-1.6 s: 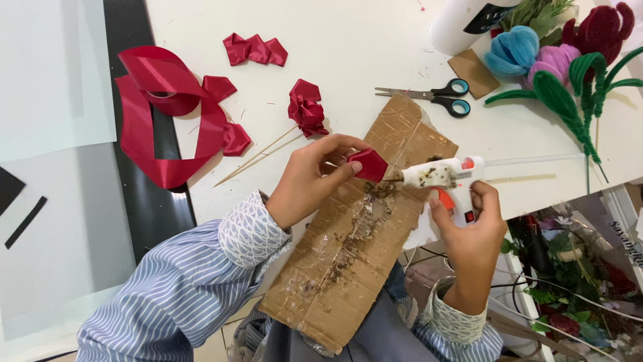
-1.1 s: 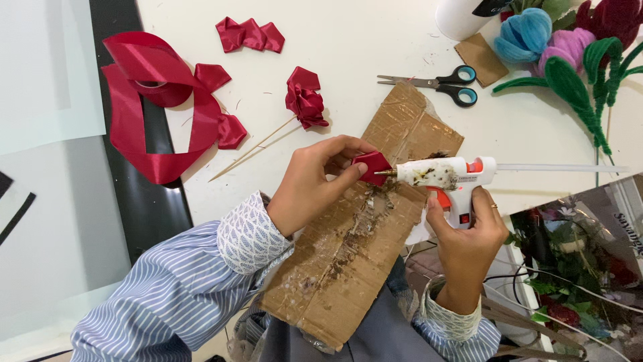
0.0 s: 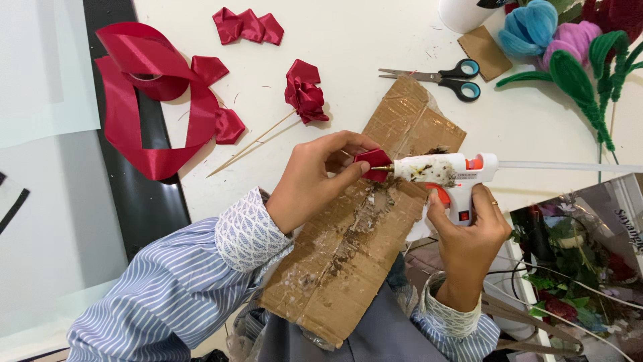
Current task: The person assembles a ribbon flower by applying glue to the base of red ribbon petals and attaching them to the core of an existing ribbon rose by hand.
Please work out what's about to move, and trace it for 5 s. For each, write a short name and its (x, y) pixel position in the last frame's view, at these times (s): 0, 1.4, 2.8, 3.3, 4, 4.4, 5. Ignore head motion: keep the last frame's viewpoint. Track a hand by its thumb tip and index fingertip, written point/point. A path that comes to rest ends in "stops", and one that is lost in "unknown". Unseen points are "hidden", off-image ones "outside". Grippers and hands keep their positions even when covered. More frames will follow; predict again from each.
white hot glue gun: (449, 172) (431, 166) stops
red ribbon petal: (374, 165) (383, 162) (392, 170) (407, 200) (409, 204) (413, 200) (412, 193)
left hand: (368, 163)/(375, 143) (376, 160)/(387, 144) (379, 165)/(389, 144) (398, 191)/(409, 167) (387, 191)/(409, 179) (392, 196)/(409, 154) (381, 188)/(391, 174)
right hand: (434, 194)/(458, 206) (374, 207)/(363, 207) unknown

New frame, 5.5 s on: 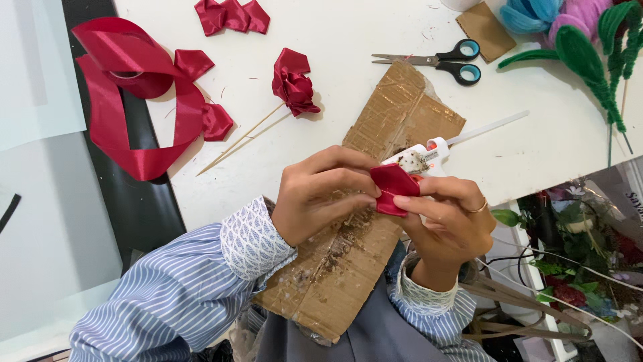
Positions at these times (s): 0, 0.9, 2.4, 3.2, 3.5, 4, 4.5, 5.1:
red ribbon petal: (395, 189) (398, 193) (408, 198) (408, 200) (402, 198) (400, 202) stops
left hand: (378, 200)/(377, 192) (380, 195)/(371, 154) (377, 198)/(391, 164) (372, 193)/(388, 167) (383, 196)/(387, 160) (379, 197)/(370, 161) (373, 202)/(379, 180) (378, 201)/(383, 174)
right hand: (390, 197)/(398, 195) (394, 205)/(402, 199) (394, 198)/(458, 196) (394, 199)/(459, 204) (390, 203)/(455, 210) (380, 198)/(455, 215) (385, 197)/(449, 215) (388, 200)/(451, 208)

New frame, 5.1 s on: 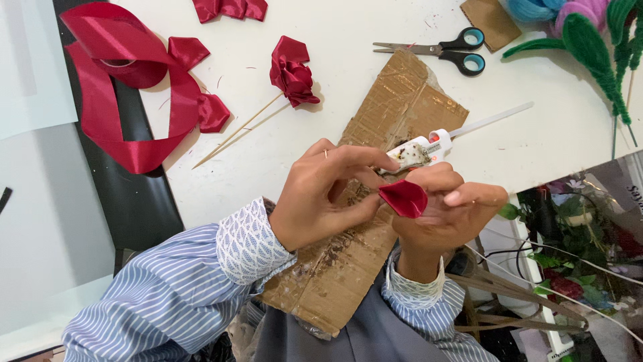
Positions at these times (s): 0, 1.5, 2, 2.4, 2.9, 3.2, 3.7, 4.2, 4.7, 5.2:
red ribbon petal: (404, 198) (441, 193) (410, 202) (394, 201) (389, 207) (398, 211) (429, 199) (432, 187) (442, 190) (441, 197)
red ribbon rose on a wooden skewer: (293, 79) (289, 81) (340, 126) (321, 123) (365, 144) (377, 152) (379, 151) (383, 148) (386, 170) (382, 202)
left hand: (380, 194)/(386, 166) (272, 96)/(258, 95) (332, 147)/(320, 122) (330, 171)/(326, 138) (348, 182)/(341, 151) (349, 184)/(336, 144) (354, 186)/(342, 148) (361, 177)/(354, 153) (365, 187)/(353, 181) (356, 207)/(352, 191)
right hand: (391, 193)/(456, 202) (430, 205)/(484, 197) (395, 211)/(454, 206) (386, 214)/(451, 217) (376, 198)/(447, 227) (384, 192)/(459, 246) (420, 204)/(466, 236) (418, 188)/(472, 205) (429, 202)/(466, 197) (409, 193)/(424, 185)

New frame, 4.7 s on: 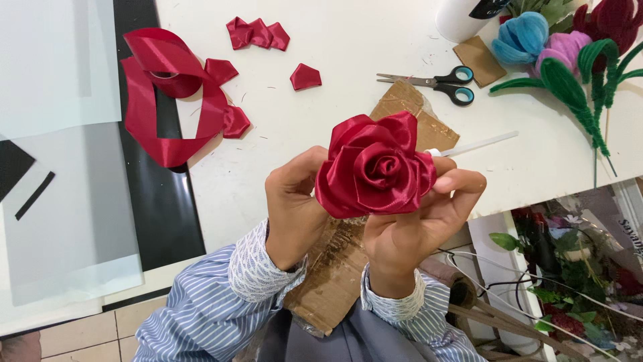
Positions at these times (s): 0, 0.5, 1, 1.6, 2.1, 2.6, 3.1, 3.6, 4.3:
red ribbon petal: (420, 181) (423, 193) (423, 200) (412, 227) (422, 222) (425, 222) (414, 230) (420, 222) (423, 214)
red ribbon rose on a wooden skewer: (377, 166) (372, 190) (370, 197) (363, 201) (369, 203) (371, 203) (371, 197) (372, 199) (374, 191)
left hand: (360, 179)/(350, 174) (351, 193)/(349, 182) (351, 199)/(346, 185) (356, 210)/(351, 185) (361, 212)/(356, 184) (359, 204)/(355, 181) (357, 195)/(357, 181) (361, 200)/(354, 188) (358, 194)/(354, 183)
right hand: (408, 188)/(440, 189) (397, 190)/(410, 184) (401, 205)/(417, 196) (397, 212)/(418, 204) (375, 163)/(380, 175) (439, 165)/(423, 192) (402, 197)/(408, 218) (405, 192)/(409, 208) (369, 189)/(410, 198)

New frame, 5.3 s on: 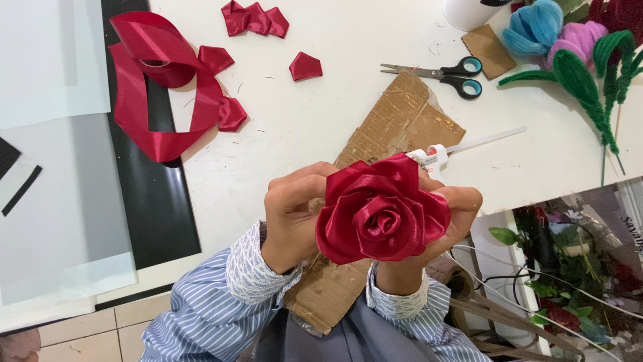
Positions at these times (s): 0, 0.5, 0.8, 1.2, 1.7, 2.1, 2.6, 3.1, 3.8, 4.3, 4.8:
red ribbon petal: (435, 215) (428, 224) (419, 239) (414, 238) (408, 236) (401, 235) (415, 229) (422, 241) (428, 239) (424, 255) (413, 252)
red ribbon rose on a wooden skewer: (381, 210) (376, 210) (376, 205) (384, 195) (388, 187) (378, 180) (382, 184) (384, 200) (384, 214) (376, 248) (344, 280)
left hand: (361, 210)/(355, 200) (359, 213)/(356, 198) (359, 210)/(357, 194) (368, 202)/(364, 178) (371, 199)/(360, 164) (372, 199)/(357, 168) (371, 202)/(360, 185) (365, 209)/(358, 197) (364, 223)/(358, 204) (359, 232)/(353, 225) (344, 251)/(345, 249)
right hand: (412, 201)/(426, 206) (398, 210)/(415, 207) (389, 220)/(407, 213) (393, 218)/(409, 217) (387, 215)/(406, 218) (386, 211)/(400, 218) (394, 201)/(408, 217) (394, 206)/(408, 224) (374, 210)/(384, 211) (395, 244)/(399, 236) (405, 251)/(404, 242)

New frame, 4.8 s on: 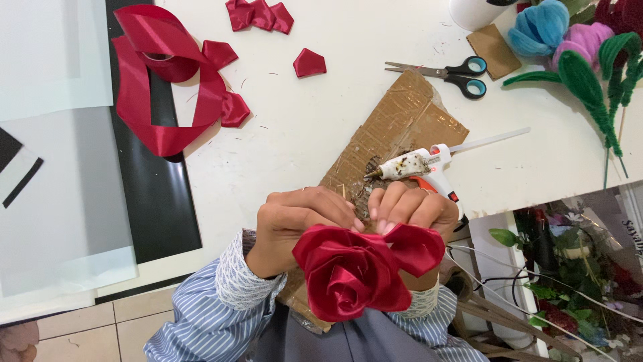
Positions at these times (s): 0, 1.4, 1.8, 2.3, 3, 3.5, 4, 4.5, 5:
red ribbon petal: (416, 248) (391, 222) (382, 220) (396, 223) (408, 242) (415, 234) (412, 224) stops
red ribbon rose on a wooden skewer: (347, 275) (327, 169) (346, 180) (358, 193) (358, 222) (361, 225) (361, 227) stops
left hand: (347, 246)/(349, 244) (341, 195)/(342, 179) (347, 207)/(343, 196) (351, 204)/(347, 175) (343, 218)/(344, 201) (344, 214)/(344, 205) (342, 215)/(346, 204) stops
right hand: (409, 248)/(407, 238) (381, 218)/(400, 228) (366, 212)/(392, 229) (371, 215)/(400, 219) (368, 250)/(388, 233) (373, 240)/(395, 223) (373, 226)/(398, 210) (374, 223)/(398, 209) (380, 232)/(403, 208)

